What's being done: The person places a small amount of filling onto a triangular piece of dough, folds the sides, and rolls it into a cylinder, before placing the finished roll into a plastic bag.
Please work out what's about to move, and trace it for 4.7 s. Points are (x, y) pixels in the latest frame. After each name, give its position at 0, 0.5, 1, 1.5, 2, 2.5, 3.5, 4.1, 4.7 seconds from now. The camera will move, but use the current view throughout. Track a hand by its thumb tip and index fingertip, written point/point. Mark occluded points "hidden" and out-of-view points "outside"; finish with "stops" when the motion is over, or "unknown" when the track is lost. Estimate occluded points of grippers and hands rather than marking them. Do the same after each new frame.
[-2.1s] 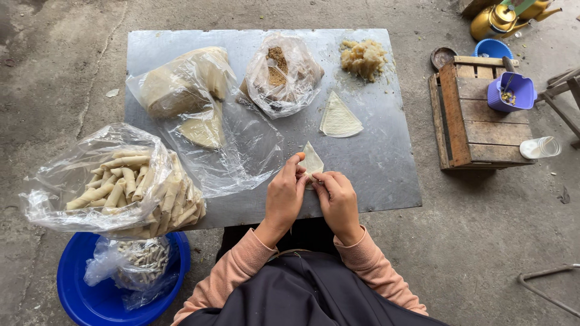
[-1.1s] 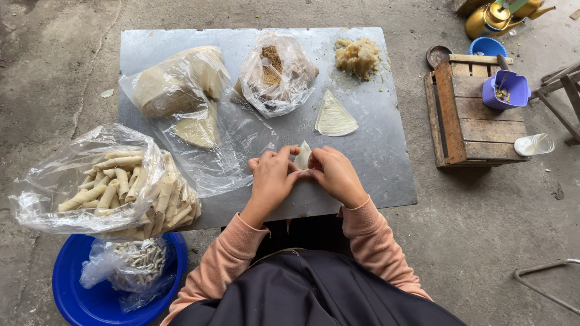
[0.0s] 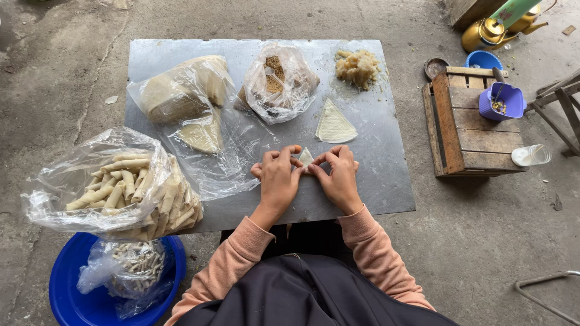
triangular dough wrapper: (306, 160) (304, 160) (302, 167) (300, 154) (138, 158) hidden hidden hidden hidden
triangular dough wrapper: (333, 124) (333, 124) (333, 124) (324, 118) (332, 125) (300, 162) (301, 168) stops
small clear plastic spoon: hidden hidden hidden hidden hidden hidden (273, 67) (278, 72) (308, 90)
left hand: (302, 168)/(299, 151) (301, 165)/(301, 152) (300, 173)/(291, 156) (304, 163)/(296, 136) (146, 164)/(109, 153) (249, 167)/(234, 148) (290, 172)/(279, 148) (286, 172)/(278, 149) (286, 177)/(277, 155)
right hand: (310, 169)/(315, 165) (309, 165)/(312, 162) (306, 172)/(313, 166) (315, 134)/(325, 125) (334, 132)/(336, 130) (287, 184)/(289, 175) (268, 62)/(270, 54) (289, 73)/(286, 69) (342, 94)/(333, 90)

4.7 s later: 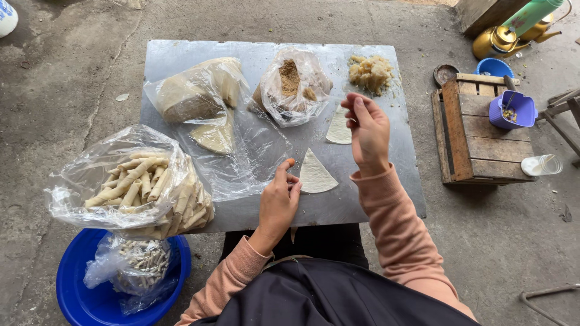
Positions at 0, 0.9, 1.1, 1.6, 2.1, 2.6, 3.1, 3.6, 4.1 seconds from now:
small clear plastic spoon: (324, 97) (334, 185) (346, 162) hidden hidden hidden hidden hidden hidden
left hand: (299, 183)/(291, 161) (299, 186)/(290, 164) (299, 181)/(291, 164) (304, 184)/(297, 162) (307, 186)/(300, 161) (303, 197)/(313, 171) (310, 186)/(313, 169) (312, 184)/(315, 168) (307, 178)/(310, 164)
right hand: (358, 102)/(350, 97) (362, 187)/(357, 184) (376, 167)/(370, 160) (324, 130)/(330, 118) (326, 188)/(329, 184) (319, 191)/(317, 183) (318, 189)/(315, 182) (319, 182)/(318, 177) (316, 180)/(318, 174)

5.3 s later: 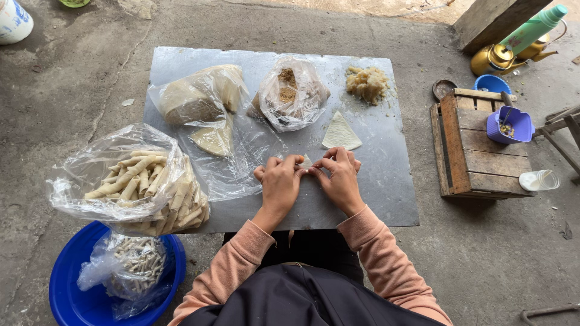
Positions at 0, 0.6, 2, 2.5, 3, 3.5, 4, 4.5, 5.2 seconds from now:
triangular dough wrapper: (306, 165) (306, 179) (308, 160) (336, 159) (335, 168) (328, 168) (141, 160) hidden hidden
triangular dough wrapper: (340, 133) (340, 133) (340, 133) (340, 133) (340, 133) (340, 133) (336, 129) (315, 164) (320, 166)
left hand: (305, 171)/(302, 160) (306, 186)/(303, 173) (298, 164)/(302, 145) (328, 170)/(311, 137) (330, 174)/(311, 140) (326, 174)/(306, 141) (142, 167)/(102, 155) (301, 175)/(294, 153) (309, 177)/(299, 155)
right hand: (310, 171)/(313, 167) (313, 183)/(316, 178) (378, 111)/(365, 100) (334, 168)/(344, 149) (333, 176)/(341, 155) (330, 175)/(337, 170) (330, 146)/(332, 127) (324, 172)/(322, 152) (334, 143)/(325, 137)

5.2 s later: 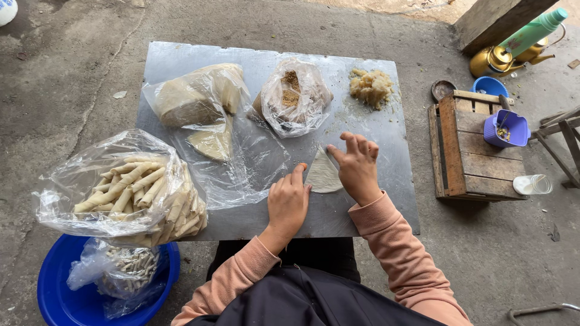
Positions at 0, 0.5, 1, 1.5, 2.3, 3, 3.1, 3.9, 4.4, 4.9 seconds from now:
small clear plastic spoon: hidden (291, 87) (302, 90) (332, 116) (344, 182) hidden hidden hidden hidden hidden
left hand: (312, 187)/(302, 165) (308, 185)/(303, 164) (309, 186)/(302, 161) (310, 187)/(301, 163) (313, 187)/(304, 163) (314, 183)/(306, 159) (315, 183)/(306, 159) (316, 185)/(314, 159) (313, 185)/(320, 174) (313, 178)/(316, 160)
right hand: (337, 153)/(329, 146) (289, 92)/(293, 84) (318, 86)/(311, 86) (368, 118)/(358, 115) (369, 182)/(364, 178) (309, 118)/(322, 94) (331, 136)/(342, 119) (325, 194)/(323, 183) (327, 194)/(321, 185) (325, 177)/(328, 173)

